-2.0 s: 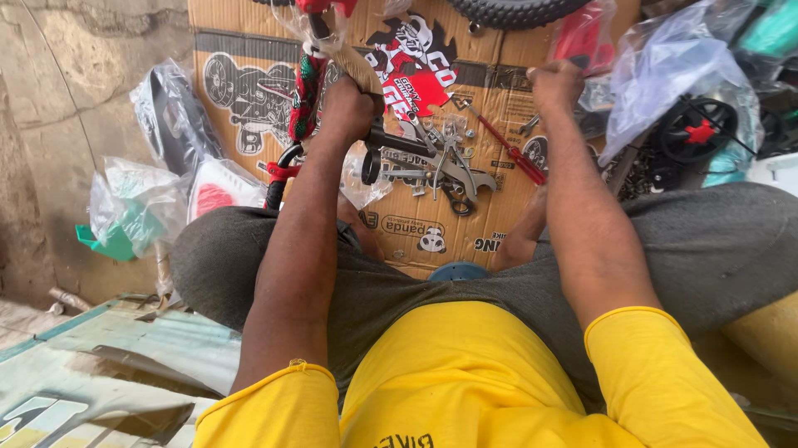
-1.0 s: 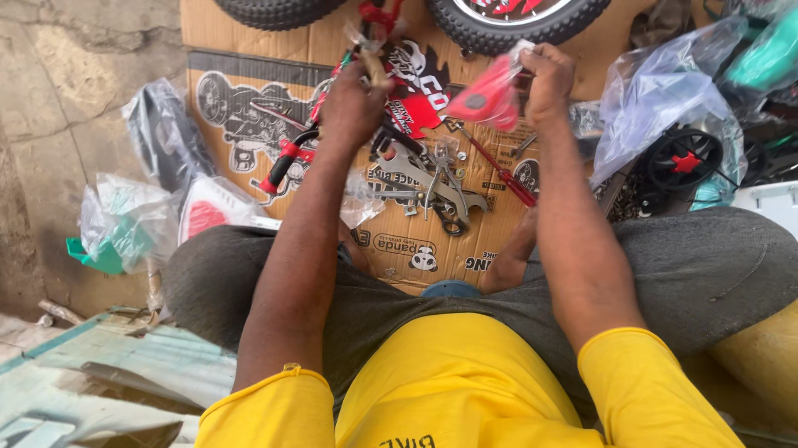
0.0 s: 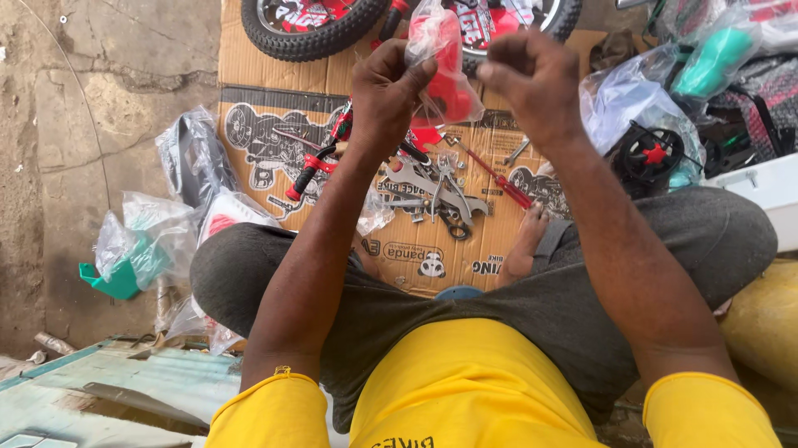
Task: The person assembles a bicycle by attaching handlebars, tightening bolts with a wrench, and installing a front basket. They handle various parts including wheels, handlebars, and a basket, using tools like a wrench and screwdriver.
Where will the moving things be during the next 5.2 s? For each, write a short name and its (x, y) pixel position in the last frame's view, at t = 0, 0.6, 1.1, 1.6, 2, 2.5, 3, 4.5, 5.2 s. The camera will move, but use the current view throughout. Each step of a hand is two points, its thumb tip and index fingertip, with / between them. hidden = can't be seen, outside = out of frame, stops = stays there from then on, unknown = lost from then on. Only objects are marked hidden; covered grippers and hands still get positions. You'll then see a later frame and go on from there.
clear plastic bag with red part: (441, 65) (414, 43) (412, 79) (380, 95) (361, 94) (380, 90) (382, 52) (430, 53) (491, 54)
left hand: (430, 62)/(430, 59) (409, 25)/(397, 49) (402, 27)/(386, 45) (361, 30)/(353, 57) (325, 9)/(335, 38) (365, 16)/(362, 45) (333, 20)/(362, 26) (391, 31)/(397, 35) (471, 22)/(443, 24)
right hand: (480, 68)/(486, 47) (441, 63)/(449, 45) (423, 67)/(408, 45) (408, 121)/(401, 126) (403, 136)/(407, 135) (388, 136)/(398, 123) (412, 68)/(435, 58) (435, 118)/(445, 111) (518, 108)/(522, 104)

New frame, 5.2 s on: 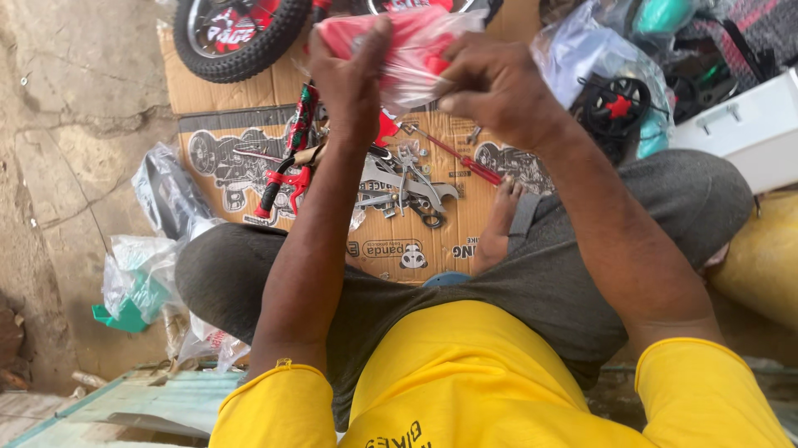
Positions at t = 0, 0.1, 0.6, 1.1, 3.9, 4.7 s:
handlebar with black stem and red-black grips: (305, 124) (305, 124) (305, 124) (306, 119) (238, 57) (135, 63)
clear plastic bag with red part: (405, 56) (402, 56) (413, 83) (579, 63) hidden (622, 10)
small red plastic stem collar: hidden hidden (471, 24) hidden hidden (392, 74)
left hand: (379, 27)/(357, 31) (389, 35)/(366, 36) (396, 69)/(391, 54) (303, 105)/(302, 107) (228, 39)/(266, 26) (232, 48)/(276, 65)
right hand: (441, 108)/(445, 102) (445, 92)/(447, 85) (444, 78)/(460, 52) (610, 45)/(618, 29) (516, 12)/outside (391, 97)/(388, 53)

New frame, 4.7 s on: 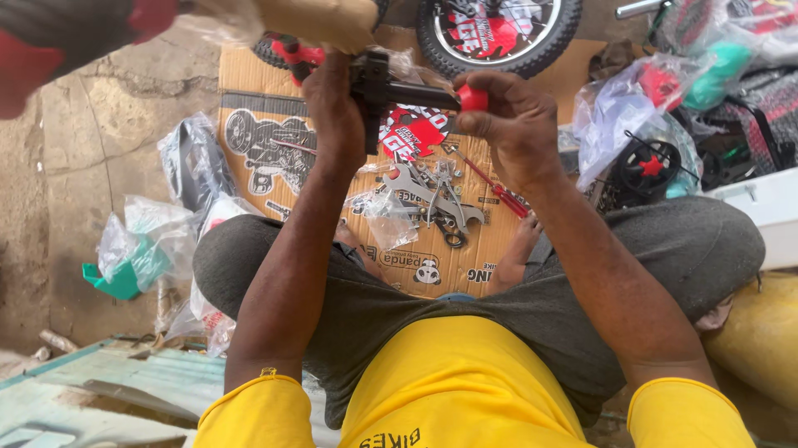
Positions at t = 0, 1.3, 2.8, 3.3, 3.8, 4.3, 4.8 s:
handlebar with black stem and red-black grips: (318, 44) (378, 84) (448, 191) (446, 195) (438, 191) stops
small red plastic stem collar: (473, 98) (436, 122) (444, 148) (406, 144) (397, 145) stops
left hand: (328, 43)/(358, 66) (418, 103)/(404, 99) (411, 112)/(443, 110) (385, 112)/(404, 115) (368, 115)/(384, 115) (370, 119)/(382, 126) (370, 120)/(380, 123)
right hand: (467, 119)/(473, 79) (438, 149)/(443, 98) (425, 127)/(422, 121) (486, 119)/(485, 118) (450, 171)/(443, 163) (449, 166)/(442, 169) (445, 164)/(447, 160)

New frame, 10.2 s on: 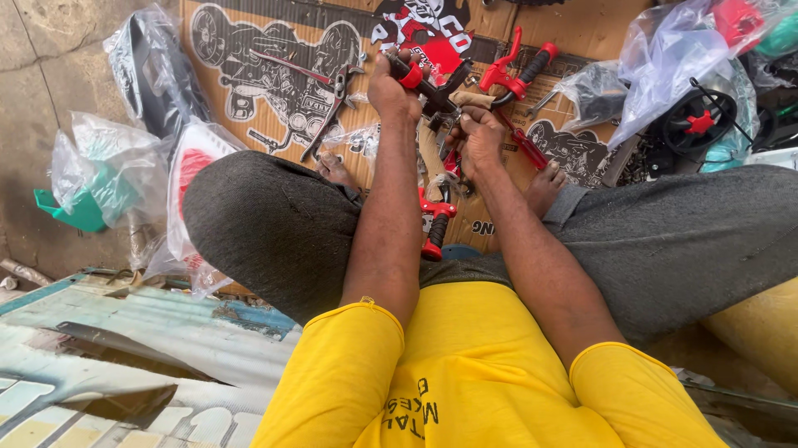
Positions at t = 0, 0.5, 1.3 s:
handlebar with black stem and red-black grips: (449, 124) (449, 123) (530, 91)
small red plastic stem collar: (411, 76) (411, 72) (500, 58)
left hand: (371, 38)/(392, 31) (364, 43)/(387, 29) (494, 6)/(499, 1)
right hand: (462, 110)/(461, 104) (460, 109)/(466, 100) (498, 98)/(524, 74)

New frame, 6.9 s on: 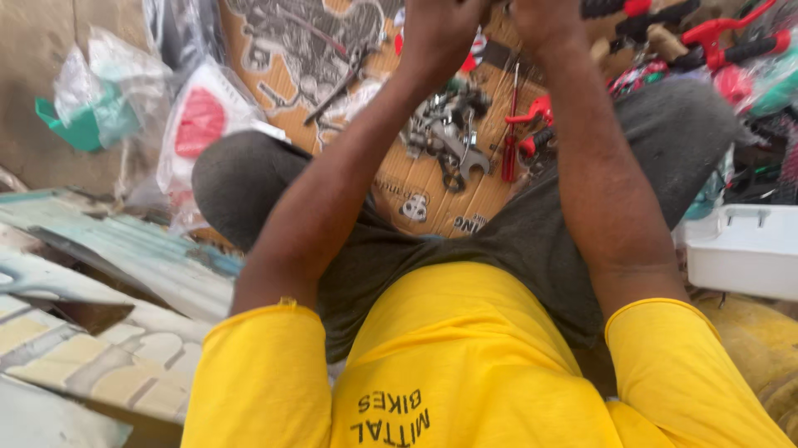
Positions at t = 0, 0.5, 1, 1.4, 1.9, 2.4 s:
left hand: outside (411, 81)/(394, 49) (462, 108)/(441, 85) (469, 90)/(445, 80) (473, 92)/(472, 27) (465, 68)/(446, 51)
right hand: (483, 6)/(480, 6) (447, 55)/(433, 5) (434, 48)/(449, 0) (437, 41)/outside (411, 29)/outside (383, 17)/outside

